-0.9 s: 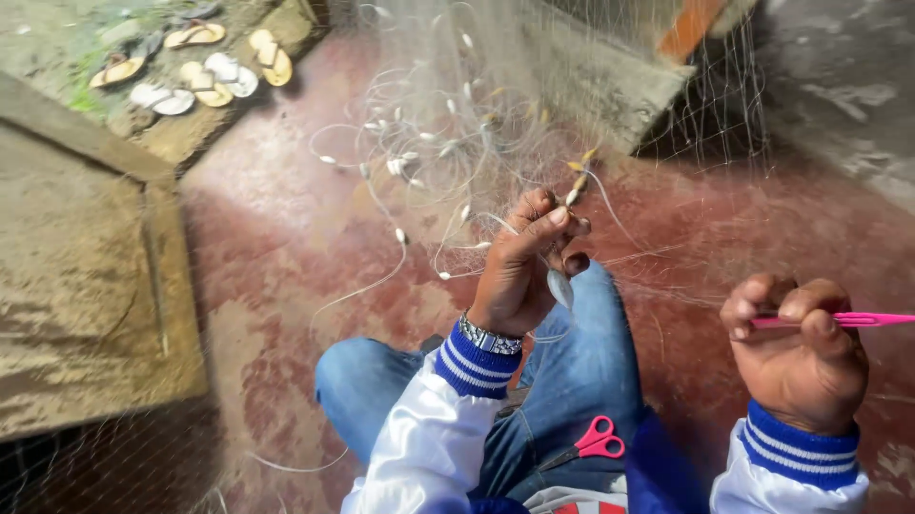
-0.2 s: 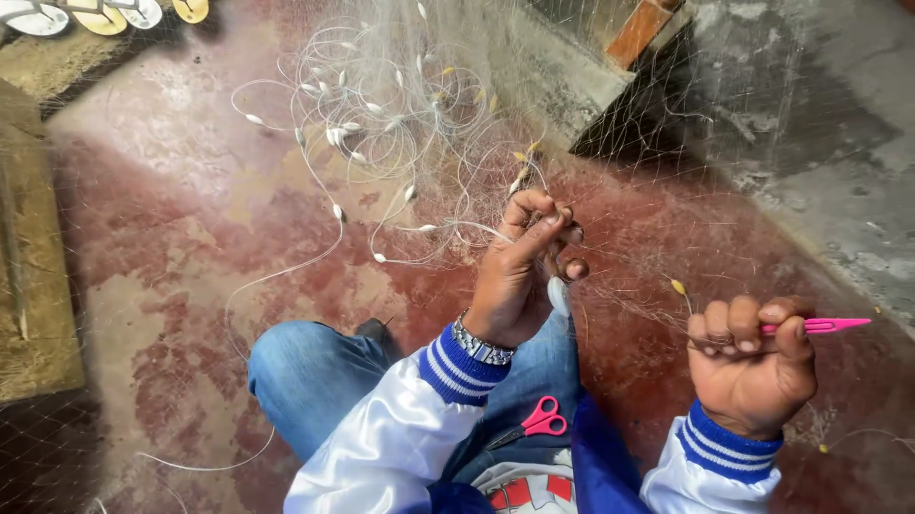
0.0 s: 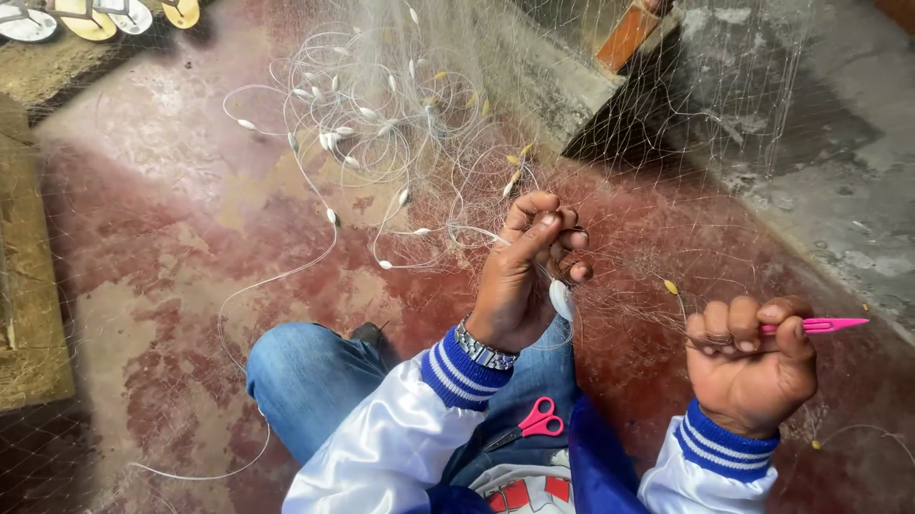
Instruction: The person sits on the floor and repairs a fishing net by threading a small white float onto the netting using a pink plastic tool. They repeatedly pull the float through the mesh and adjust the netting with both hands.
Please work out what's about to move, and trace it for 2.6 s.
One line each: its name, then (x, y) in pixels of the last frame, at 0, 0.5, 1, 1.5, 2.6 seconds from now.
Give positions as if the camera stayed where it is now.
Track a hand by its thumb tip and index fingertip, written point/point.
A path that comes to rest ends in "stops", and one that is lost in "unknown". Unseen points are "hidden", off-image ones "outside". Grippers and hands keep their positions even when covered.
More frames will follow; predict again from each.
pink plastic netting needle: (811, 327) (791, 329) (776, 322) (746, 329) (756, 320)
white oval float: (562, 300) (555, 296) (563, 305) (536, 309) (534, 290)
translucent fishing net: (608, 274) (610, 272) (614, 273) (599, 268) (591, 264)
left hand: (557, 222)/(548, 203) (546, 221)/(544, 200) (548, 213)/(575, 202) (538, 223)/(559, 223) (529, 211)/(505, 196)
right hand: (789, 324)/(766, 327) (762, 328)/(744, 328) (748, 321)/(733, 322) (719, 329)/(706, 326) (729, 312)/(715, 310)

